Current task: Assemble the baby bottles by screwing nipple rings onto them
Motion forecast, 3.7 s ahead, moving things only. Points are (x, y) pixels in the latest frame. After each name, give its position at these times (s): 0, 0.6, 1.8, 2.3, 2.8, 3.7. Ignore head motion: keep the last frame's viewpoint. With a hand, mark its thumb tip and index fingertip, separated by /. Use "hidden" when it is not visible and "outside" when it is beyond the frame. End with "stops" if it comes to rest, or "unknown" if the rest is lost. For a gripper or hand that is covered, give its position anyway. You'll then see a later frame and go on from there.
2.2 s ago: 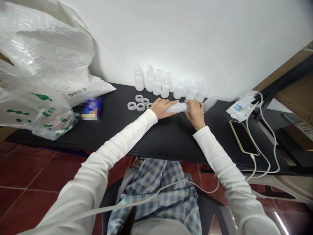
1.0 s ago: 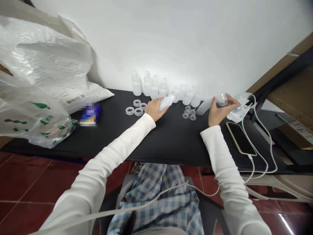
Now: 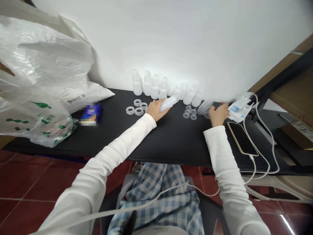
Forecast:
frosted baby bottle: (167, 104) (174, 109) (173, 110) (173, 111) (171, 103) (174, 93)
translucent screw ring: (174, 100) (180, 109) (181, 111) (182, 111) (193, 107) (197, 102)
clear silicone nipple: (178, 98) (185, 109) hidden hidden (196, 107) (200, 103)
left hand: (168, 108)/(165, 100) (170, 110)/(174, 104) (170, 112)/(176, 106) (170, 112)/(175, 105) (171, 109)/(168, 100) (181, 104)/(178, 98)
right hand: (213, 106)/(218, 103) (182, 110)/(182, 110) (181, 112)/(182, 110) (181, 113)/(179, 107) (193, 107)/(191, 104) (195, 103)/(198, 97)

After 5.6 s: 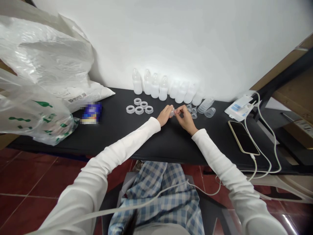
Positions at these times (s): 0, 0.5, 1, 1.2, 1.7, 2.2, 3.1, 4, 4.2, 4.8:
frosted baby bottle: (163, 91) (163, 91) (163, 91) (163, 91) (163, 91) (162, 92) (164, 93) (166, 111) (171, 110) (171, 102)
translucent screw ring: (172, 112) (162, 106) (159, 105) hidden hidden hidden hidden (148, 104) stops
clear silicone nipple: (176, 112) (179, 110) (201, 108) (201, 109) (201, 116) stops
clear dome bottle cap: (164, 79) (164, 79) (164, 79) (164, 79) (164, 79) (167, 82) (171, 86) (181, 103) (186, 105) (207, 93)
translucent screw ring: (164, 85) (164, 85) (164, 85) (164, 85) (164, 85) hidden hidden (176, 105) (181, 107) (203, 93)
right hand: (175, 111)/(177, 113) (180, 112)/(179, 110) (198, 107)/(199, 108) (200, 110)/(202, 110) (201, 109)/(203, 110) (159, 84)/(159, 76) (167, 84)/(168, 86) (184, 103)/(182, 98) (188, 96)/(182, 99) (200, 91)/(204, 87)

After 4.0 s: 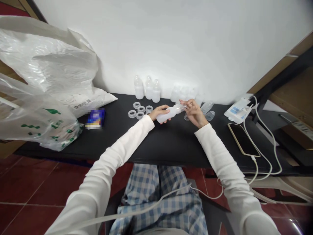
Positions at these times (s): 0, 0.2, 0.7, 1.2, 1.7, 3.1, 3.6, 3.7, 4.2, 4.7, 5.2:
frosted baby bottle: (167, 115) (172, 114) (171, 106) (172, 97) stops
clear dome bottle cap: (181, 107) (186, 109) (205, 97) (199, 105) (187, 110) (181, 111) (176, 111) (175, 111) (173, 115) (175, 113) (227, 101)
translucent screw ring: (177, 110) (181, 111) (202, 98) (195, 106) (181, 111) (177, 110) (171, 111) (170, 111) (168, 115) stops
left hand: (172, 111)/(172, 111) (176, 118)/(175, 109) (174, 109)/(169, 104) (175, 100)/(170, 95) (180, 114)/(179, 115) (175, 110)/(173, 112) (168, 106)/(167, 111) (167, 106)/(166, 111) (170, 106)/(167, 113) (167, 104)/(164, 112) (166, 104)/(164, 112)
right hand: (184, 107)/(182, 102) (188, 101)/(182, 103) (199, 96)/(203, 92) (201, 100)/(195, 105) (185, 105)/(185, 109) (180, 104)/(179, 113) (171, 114)/(170, 110) (173, 115)/(168, 113) (175, 117)/(169, 120) (171, 115)/(171, 111) (222, 100)/(227, 95)

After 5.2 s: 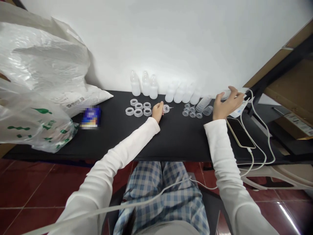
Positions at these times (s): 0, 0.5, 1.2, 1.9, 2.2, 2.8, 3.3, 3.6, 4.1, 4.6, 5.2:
frosted baby bottle: (154, 89) (154, 89) (154, 89) (154, 89) (154, 89) (154, 89) (153, 91) (159, 92) (171, 110) (166, 106) (162, 103)
clear dome bottle cap: (225, 95) (211, 107) stops
translucent screw ring: (166, 109) (166, 109) (171, 106) (167, 112) (164, 106) (157, 107) (156, 107) stops
clear silicone nipple: (169, 108) (170, 108) (174, 107) (170, 112) (178, 109) (177, 111) (178, 112) stops
clear dome bottle cap: (154, 78) (154, 78) (154, 78) (154, 78) (154, 78) (154, 78) (161, 82) (165, 84) (185, 107) (181, 103) (185, 100)
translucent screw ring: (154, 84) (154, 84) (154, 84) (154, 84) (154, 84) (154, 84) (159, 86) (163, 88) (180, 108) (176, 104) (178, 100)
right hand: (220, 94)/(225, 89) (206, 108)/(211, 103) (172, 109)/(172, 106) (172, 113)/(169, 115) (179, 111)/(176, 108) (173, 101)/(168, 94) (150, 79)/(150, 74) (160, 82)/(161, 81) (188, 96)/(189, 105) (185, 100)/(181, 98) (184, 103)/(181, 102)

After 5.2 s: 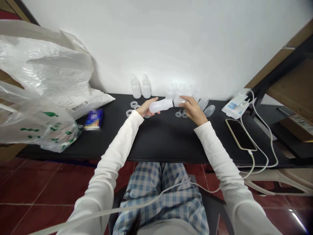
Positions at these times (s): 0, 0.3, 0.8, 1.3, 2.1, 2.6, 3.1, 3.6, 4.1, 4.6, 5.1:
frosted baby bottle: (161, 105) (156, 95) (159, 93) (163, 92) stops
clear dome bottle cap: (183, 102) (195, 101) (197, 103) (192, 104) (171, 112) (176, 108) (171, 110) (210, 102) (212, 106) stops
translucent screw ring: (177, 102) (191, 99) (194, 102) (189, 104) (167, 111) (171, 108) (167, 109) (163, 108) (164, 107) (167, 107) (168, 111)
clear silicone nipple: hidden hidden hidden hidden hidden hidden hidden (166, 111) (168, 108) (172, 108) (172, 111)
left hand: (159, 96)/(161, 107) (158, 93)/(159, 95) (163, 98)/(158, 94) (163, 101)/(163, 96) (167, 106)/(163, 110) (171, 107)/(168, 110) (167, 100)/(162, 109) (158, 99)/(156, 108) (162, 101)/(160, 108) (166, 104)/(164, 109) (169, 106)/(169, 108)
right hand: (182, 105)/(180, 104) (189, 100)/(192, 94) (191, 101)/(193, 96) (186, 104)/(189, 98) (169, 114)/(166, 111) (172, 107)/(174, 105) (172, 113)/(167, 115) (202, 97)/(208, 91) (206, 109)/(213, 104) (179, 108)/(178, 104) (171, 113)/(170, 113)

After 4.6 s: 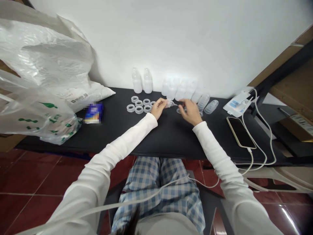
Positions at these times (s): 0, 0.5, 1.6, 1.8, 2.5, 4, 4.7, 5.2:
frosted baby bottle: (148, 83) (148, 83) (148, 83) (148, 83) (148, 83) (162, 104) (158, 101) (154, 90)
translucent screw ring: (169, 103) (169, 107) (164, 109) (163, 111) hidden hidden (151, 112) (151, 112)
clear silicone nipple: (173, 104) (173, 107) (184, 101) (183, 102) hidden hidden hidden hidden
clear bottle cap with nipple ring: (147, 73) (147, 73) (147, 73) (147, 73) (147, 73) (176, 105) (188, 104) (193, 100)
left hand: (168, 100)/(166, 105) (171, 102)/(170, 105) (166, 111)/(164, 108) (164, 110)/(163, 106) (157, 110)/(158, 106) (156, 91)/(157, 101) (152, 91)/(154, 98) (159, 95)/(154, 90)
right hand: (181, 104)/(180, 100) (172, 109)/(172, 110) (186, 102)/(184, 99) (184, 100)/(180, 100) (147, 81)/(143, 69) (174, 106)/(174, 105) (180, 106)/(176, 102) (187, 100)/(192, 94)

